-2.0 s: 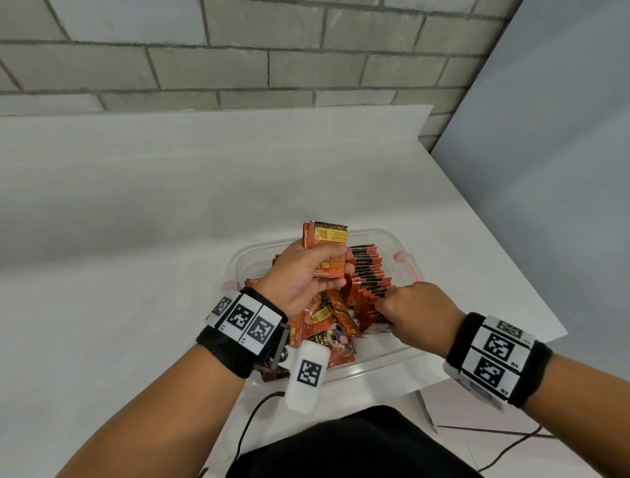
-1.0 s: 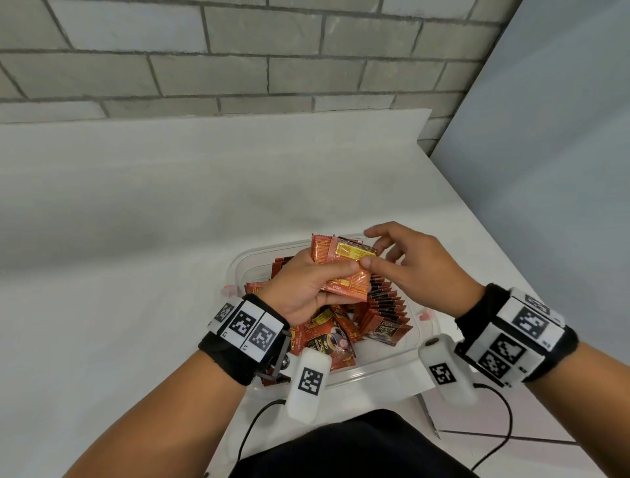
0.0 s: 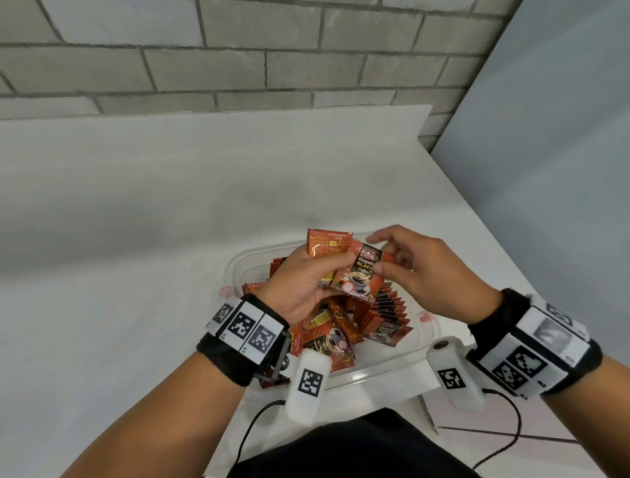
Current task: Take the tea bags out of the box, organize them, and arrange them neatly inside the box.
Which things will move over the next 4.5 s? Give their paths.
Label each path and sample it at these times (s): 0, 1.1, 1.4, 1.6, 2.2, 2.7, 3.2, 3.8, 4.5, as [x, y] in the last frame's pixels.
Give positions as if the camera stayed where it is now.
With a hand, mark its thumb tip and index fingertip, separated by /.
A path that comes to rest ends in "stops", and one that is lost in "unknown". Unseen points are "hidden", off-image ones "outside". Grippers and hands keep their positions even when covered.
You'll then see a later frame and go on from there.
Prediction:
orange and black sachet: [360, 271] [379, 320] [380, 328] [381, 329] [387, 333] [387, 333] [387, 333] [387, 333] hidden
orange and black sachet: hidden hidden hidden hidden [331, 259] [373, 217] [369, 254] [364, 256] [386, 330]
left hand: [357, 258]/[361, 249] [348, 247]/[349, 243] [345, 245]/[349, 245] [344, 244]/[348, 246] [342, 248]/[348, 247] [349, 226]/[359, 238] [360, 259]/[367, 243] [362, 271]/[366, 246] [354, 248]/[362, 240]
right hand: [372, 266]/[363, 242] [410, 318]/[407, 329] [395, 315]/[398, 317] [386, 322]/[393, 312] [375, 314]/[395, 303] [392, 227]/[400, 230] [382, 246]/[389, 218] [385, 263]/[384, 246] [406, 320]/[405, 328]

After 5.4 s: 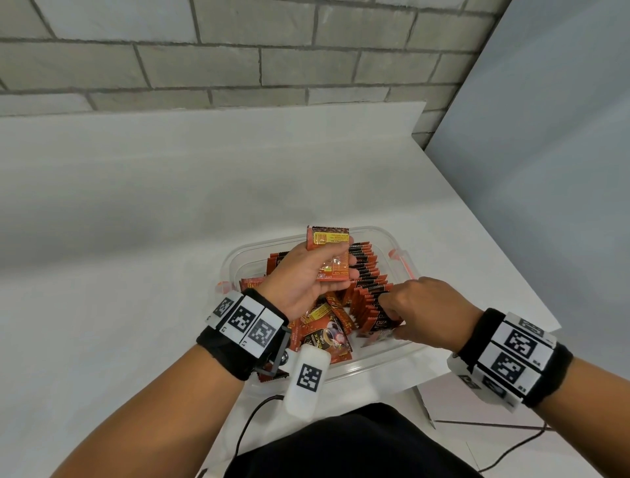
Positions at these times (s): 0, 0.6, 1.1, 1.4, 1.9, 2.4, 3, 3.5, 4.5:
small stack of orange sachets: [330, 252] [335, 257] [318, 237] [330, 243] [329, 246] [330, 248] [338, 253] [360, 250] [400, 325]
orange and black sachet: hidden [362, 265] [351, 238] [364, 247] [388, 326] [380, 331] [388, 344] [388, 344] hidden
left hand: [347, 242]/[354, 242] [365, 259]/[369, 253] [349, 248]/[354, 240] [359, 258]/[366, 245] [350, 232]/[357, 235] [345, 229]/[355, 238] [335, 242]/[351, 241] [353, 229]/[361, 235] [350, 241]/[352, 251]
right hand: [387, 319]/[394, 310] [368, 255]/[370, 238] [361, 251]/[364, 237] [367, 236]/[359, 216] [398, 324]/[395, 325] [394, 317]/[394, 326] [380, 295]/[379, 273] [375, 266]/[378, 259] [406, 308]/[389, 308]

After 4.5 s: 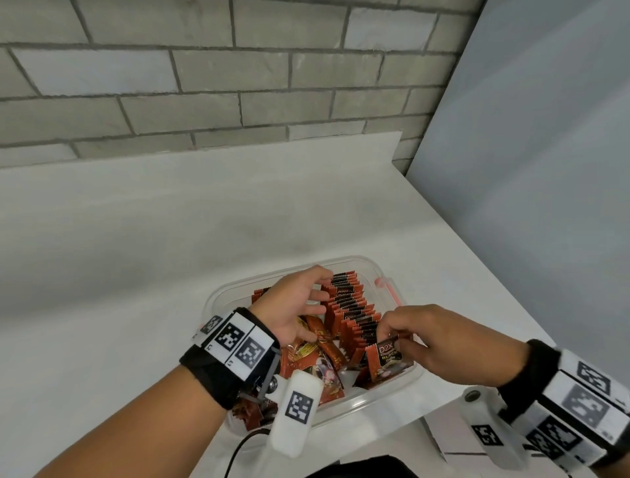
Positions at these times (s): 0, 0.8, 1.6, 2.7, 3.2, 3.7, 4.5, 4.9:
small stack of orange sachets: [388, 359] [376, 371] hidden hidden hidden hidden hidden hidden
left hand: [332, 273]/[336, 283] [346, 283]/[348, 289] [342, 287]/[338, 293] [343, 291]/[344, 292] [340, 286]/[347, 292] [344, 283]/[356, 296] [331, 272]/[344, 291] [327, 264]/[333, 285]
right hand: [392, 340]/[375, 341] [381, 357]/[378, 366] [386, 345]/[385, 350] [380, 364]/[384, 349] [366, 320]/[351, 298] [370, 318]/[362, 300] [360, 298]/[357, 287] [355, 289]/[355, 281]

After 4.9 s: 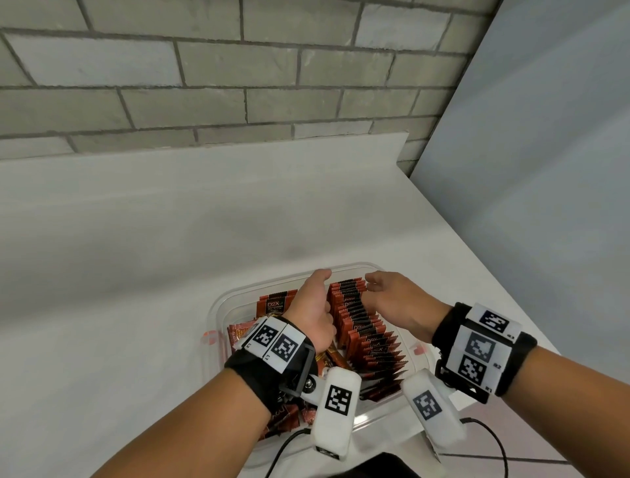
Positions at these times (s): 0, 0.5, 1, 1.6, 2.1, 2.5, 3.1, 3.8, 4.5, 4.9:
row of upright orange sachets: [365, 335] [364, 335] [367, 335] [367, 337] [367, 338] [365, 336] [340, 308] stops
stack of orange and black sachets: hidden hidden hidden hidden hidden hidden hidden hidden [258, 287] [221, 319]
left hand: [335, 270]/[340, 292] [337, 272]/[343, 288] [346, 293]/[358, 312] [347, 294]/[352, 315] [350, 297]/[359, 317] [349, 295]/[361, 317] [184, 263]/[199, 268] [220, 312]/[224, 307] [245, 268]/[256, 260] [232, 292]/[243, 296]
right hand: [365, 299]/[364, 288] [360, 293]/[365, 273] [374, 316]/[379, 296] [387, 327]/[382, 297] [383, 330]/[381, 298] [383, 330]/[381, 299] [328, 337]/[342, 336] [312, 340]/[317, 332] [272, 277]/[276, 293] [274, 330]/[293, 305]

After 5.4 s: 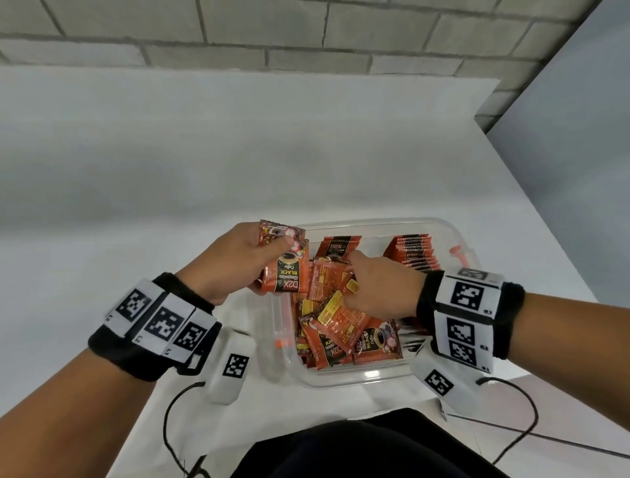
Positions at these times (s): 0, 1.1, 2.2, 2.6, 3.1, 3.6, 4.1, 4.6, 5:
stack of orange and black sachets: [283, 258] [285, 257] [284, 257] [283, 259] [340, 274] [415, 247] [394, 241] [418, 245] [425, 235]
bunch of orange sachets with yellow labels: [340, 315] [334, 339] [335, 341] [344, 345] [385, 246] [424, 243] [442, 239] [452, 246] [469, 239]
left hand: [296, 235]/[299, 245] [295, 232]/[297, 243] [295, 233]/[296, 241] [296, 235]/[298, 242] [364, 219]/[367, 232] [427, 228]/[454, 227] [407, 241]/[428, 225] [431, 249]/[436, 236] [428, 243]/[436, 230]
right hand: [339, 298]/[348, 263] [324, 336]/[306, 299] [328, 335]/[300, 309] [332, 336]/[317, 316] [377, 229]/[360, 212] [416, 224]/[419, 158] [443, 235]/[450, 179] [451, 242]/[435, 229] [463, 233]/[453, 219]

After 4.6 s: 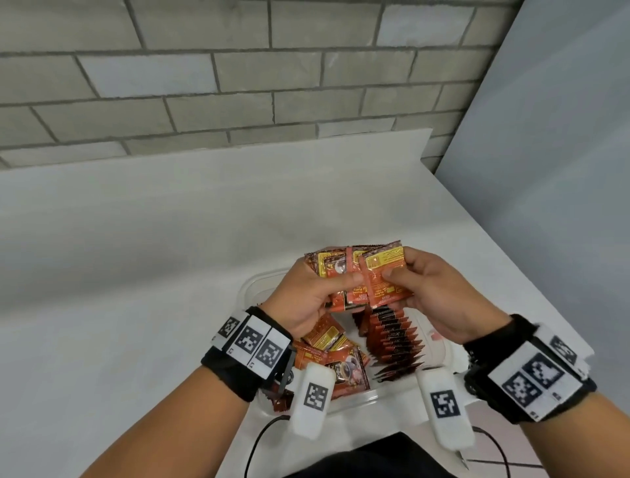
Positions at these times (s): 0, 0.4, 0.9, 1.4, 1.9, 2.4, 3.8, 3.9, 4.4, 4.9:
stack of orange and black sachets: [354, 277] [360, 268] [371, 270] [369, 273] [369, 263] [372, 277] [363, 272] [354, 269] [350, 269] [340, 274]
bunch of orange sachets with yellow labels: [381, 274] [394, 267] [396, 264] [397, 270] [377, 264] hidden hidden hidden hidden hidden
orange and black sachet: hidden hidden hidden hidden hidden hidden [402, 271] [384, 270] [403, 300] [412, 355]
left hand: [363, 279]/[366, 267] [360, 274]/[367, 262] [374, 272]/[381, 273] [367, 267]/[374, 263] [383, 258]/[392, 260] [388, 263]/[398, 262] [385, 256]/[388, 255] [376, 270]/[383, 252] [372, 260]/[375, 252] [358, 262]/[363, 254]
right hand: [383, 271]/[368, 262] [392, 262]/[382, 251] [397, 258]/[387, 245] [397, 268]/[382, 254] [377, 258]/[364, 249] [355, 308]/[343, 217] [389, 283]/[398, 270] [382, 306]/[382, 279] [411, 292]/[396, 274] [417, 342]/[404, 339]

